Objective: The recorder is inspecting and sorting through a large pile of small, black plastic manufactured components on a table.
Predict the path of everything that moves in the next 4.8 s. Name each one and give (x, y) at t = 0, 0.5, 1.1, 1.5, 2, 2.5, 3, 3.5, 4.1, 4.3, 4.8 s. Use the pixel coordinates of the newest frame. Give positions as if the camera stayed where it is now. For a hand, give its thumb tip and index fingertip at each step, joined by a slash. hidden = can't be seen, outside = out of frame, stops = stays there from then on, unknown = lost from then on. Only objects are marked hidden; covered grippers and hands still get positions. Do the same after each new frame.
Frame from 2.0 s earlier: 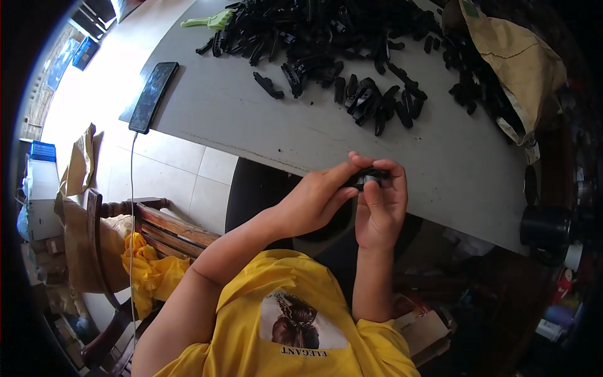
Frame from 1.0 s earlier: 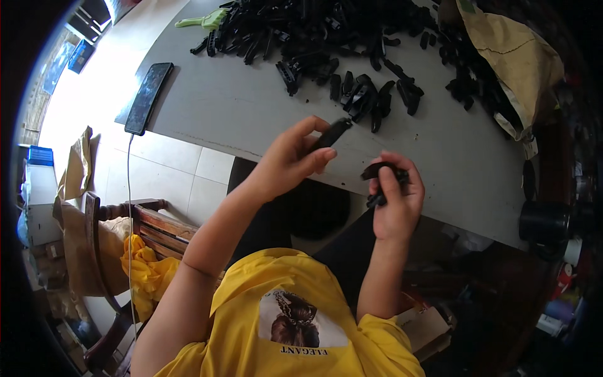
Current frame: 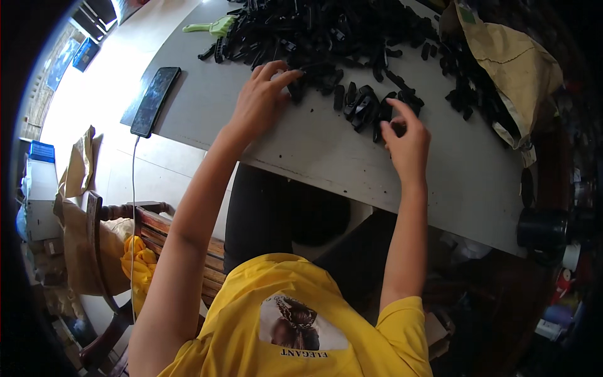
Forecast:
long curved black plastic piece: (294, 88) (336, 128) (351, 165) (352, 161) (356, 177) hidden hidden hidden hidden hidden hidden
long curved black plastic piece: hidden (301, 90) (301, 90) (301, 90) (301, 90) (301, 90) (277, 100) (358, 149) (370, 178) (406, 166) hidden
long curved black plastic piece: hidden hidden hidden hidden hidden hidden (307, 103) (307, 103) (307, 103) (307, 103) (331, 131)
short black plastic piece: hidden (385, 128) (385, 128) (385, 128) (385, 128) (385, 128) (387, 144) (362, 162) (378, 180) (408, 170) hidden
short black plastic piece: hidden (404, 126) (404, 126) (404, 126) (404, 126) (404, 126) (404, 126) (404, 126) (404, 126) (404, 126) (375, 163)
left hand: (282, 91)/(295, 75) (326, 136)/(323, 129) (352, 191)/(351, 167) (350, 188)/(352, 158) (350, 202)/(350, 177) (318, 130)/(307, 114) (276, 89)/(277, 91) (337, 149)/(345, 145) (358, 193)/(360, 177) (325, 136)/(335, 123) (333, 147)/(328, 127)
right hand: (388, 121)/(393, 112) (373, 168)/(363, 152) (366, 187)/(364, 176) (359, 185)/(364, 172) (358, 192)/(370, 172) (362, 199)/(364, 186) (389, 149)/(392, 138) (371, 164)/(367, 154) (381, 181)/(387, 160) (405, 155)/(411, 143) (386, 158)/(383, 152)

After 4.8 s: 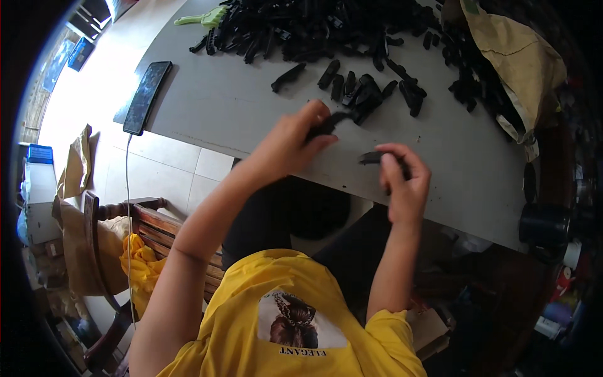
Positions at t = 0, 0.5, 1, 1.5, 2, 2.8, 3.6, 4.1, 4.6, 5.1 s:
long curved black plastic piece: (328, 123) (367, 161) (418, 156) hidden hidden hidden hidden hidden hidden hidden
long curved black plastic piece: (288, 76) (288, 76) (288, 76) (287, 87) (359, 143) hidden hidden hidden hidden hidden
long curved black plastic piece: (329, 74) (329, 74) (329, 74) (329, 74) (329, 74) (325, 81) (362, 145) (374, 166) hidden hidden
long curved black plastic piece: hidden hidden hidden hidden hidden hidden hidden hidden (321, 54) (319, 89)
short black plastic piece: (375, 157) (370, 173) (415, 162) hidden hidden hidden hidden hidden hidden hidden
left hand: (330, 140)/(325, 119) (352, 183)/(360, 155) (319, 99)/(313, 84) (289, 91)/(292, 81) (363, 163)/(363, 135) (311, 79)/(332, 71) (361, 165)/(357, 139) (361, 185)/(371, 156) (315, 65)/(316, 49) (323, 94)/(317, 82)
right hand: (386, 152)/(384, 145) (367, 174)/(375, 158) (422, 132)/(424, 129) (420, 128)/(427, 117) (378, 170)/(376, 141) (387, 145)/(389, 135) (379, 161)/(384, 145) (381, 177)/(393, 151) (416, 97)/(420, 84) (400, 138)/(400, 122)

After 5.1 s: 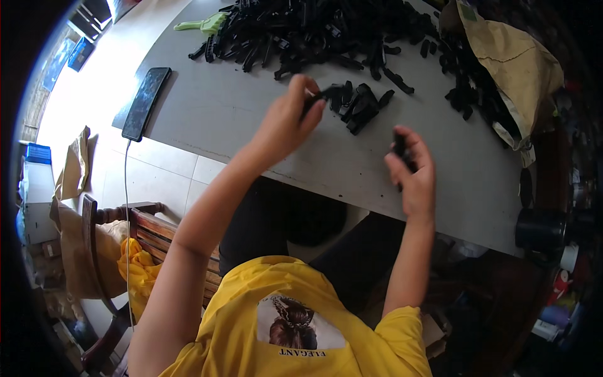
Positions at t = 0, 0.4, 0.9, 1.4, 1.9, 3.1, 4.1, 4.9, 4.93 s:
long curved black plastic piece: (317, 99) (369, 148) (366, 161) hidden hidden hidden hidden hidden hidden
long curved black plastic piece: (290, 69) (290, 69) (290, 69) (321, 97) (361, 138) hidden hidden hidden hidden
left hand: (321, 104)/(316, 91) (361, 174)/(365, 141) (352, 165)/(358, 149) (289, 84)/(276, 79) (358, 164)/(354, 136) (266, 70)/(267, 46) (352, 172)/(351, 147) (266, 108)/(251, 97) (264, 107)/(249, 97)
right hand: (397, 148)/(397, 132) (375, 159)/(371, 150) (378, 155)/(379, 150) (392, 111)/(394, 100) (371, 155)/(367, 149) (374, 131)/(375, 114) (364, 171)/(368, 147) (353, 126)/(350, 116) (351, 127)/(350, 117)

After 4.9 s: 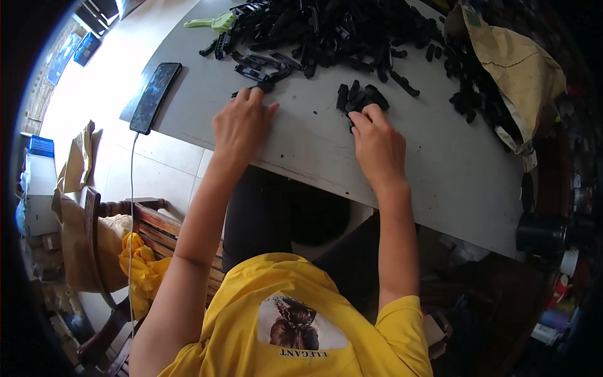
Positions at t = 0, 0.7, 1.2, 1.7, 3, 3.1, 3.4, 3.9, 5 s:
long curved black plastic piece: (254, 90) (304, 124) (362, 161) (355, 163) hidden hidden hidden hidden hidden
long curved black plastic piece: (278, 75) (278, 75) (278, 75) (278, 75) (278, 75) (278, 75) (278, 75) (278, 75) (365, 165)
long curved black plastic piece: (250, 73) (250, 73) (250, 73) (250, 73) (338, 141) (341, 142) (355, 160) hidden hidden
short black plastic piece: hidden (386, 131) (386, 131) (386, 131) (344, 156) (346, 158) (363, 173) hidden hidden
short black plastic piece: hidden (395, 120) (395, 120) (395, 120) (395, 120) (395, 120) (395, 120) (395, 120) (378, 168)
left hand: (273, 105)/(258, 95) (312, 142)/(303, 126) (351, 184)/(359, 160) (342, 186)/(358, 153) (325, 164)/(329, 133) (330, 171)/(335, 139) (345, 186)/(351, 153) (283, 108)/(276, 94) (358, 184)/(368, 159)
right hand: (358, 127)/(356, 116) (391, 144)/(389, 144) (368, 168)/(379, 151) (365, 170)/(370, 149) (352, 154)/(364, 152) (350, 156)/(364, 155) (355, 168)/(373, 168) (371, 163)/(379, 160) (375, 173)/(383, 147)

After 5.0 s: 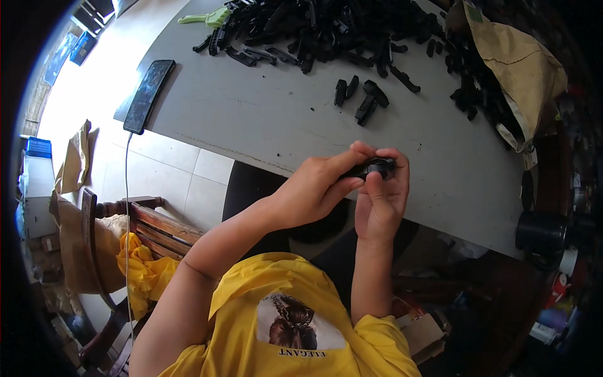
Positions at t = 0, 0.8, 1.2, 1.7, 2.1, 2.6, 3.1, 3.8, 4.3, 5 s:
long curved black plastic piece: hidden hidden (265, 76) (265, 76) (265, 76) (318, 97) (354, 137) hidden hidden hidden
long curved black plastic piece: hidden hidden (260, 46) (260, 46) (260, 46) (260, 46) (260, 46) (260, 47) (284, 91) (345, 134)
short black plastic piece: (366, 110) (366, 110) (366, 110) (366, 110) (366, 110) (366, 110) (366, 110) (366, 110) (365, 117) (353, 150)
short black plastic piece: (376, 93) (380, 93) (385, 93) (385, 93) (385, 93) (376, 111) (363, 149) hidden hidden hidden
left hand: (357, 185)/(368, 158) (274, 64)/(281, 53) (351, 109)/(350, 93) (369, 153)/(372, 124) (307, 112)/(313, 88) (311, 106)/(308, 103) (352, 160)/(357, 132) (271, 53)/(262, 44) (293, 106)/(287, 87) (349, 161)/(348, 133)
right hand: (375, 174)/(384, 146) (386, 102)/(384, 88) (378, 115)/(382, 101) (382, 140)/(399, 126) (404, 125)/(409, 120) (377, 115)/(377, 104) (366, 155)/(371, 132) (387, 137)/(388, 129) (362, 128)/(377, 116) (366, 158)/(368, 151)

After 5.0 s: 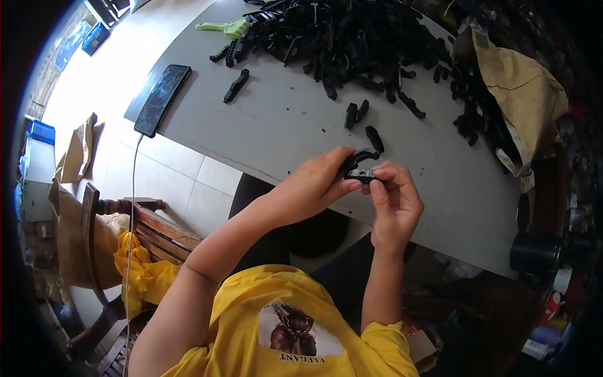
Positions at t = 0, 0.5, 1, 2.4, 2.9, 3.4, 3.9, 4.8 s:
long curved black plastic piece: (356, 159) (355, 179) hidden hidden hidden hidden hidden hidden
long curved black plastic piece: (236, 86) (236, 86) (253, 91) (373, 211) hidden hidden hidden hidden
short black plastic piece: (375, 139) (375, 139) (374, 149) (382, 218) hidden hidden hidden hidden
short black plastic piece: (351, 116) (351, 116) (351, 116) (351, 116) (351, 116) (384, 162) (384, 196) (351, 235)
left hand: (356, 182)/(355, 156) (332, 179)/(337, 156) (251, 101)/(251, 86) (350, 225)/(361, 195) (347, 97)/(360, 84) (348, 120)/(355, 108) (356, 152)/(357, 155) (337, 231)/(339, 221)
right hand: (372, 180)/(374, 174) (373, 173)/(378, 157) (371, 151)/(374, 144) (369, 215)/(376, 191) (358, 128)/(368, 121) (385, 168)/(391, 153) (386, 192)/(389, 177) (349, 232)/(351, 222)

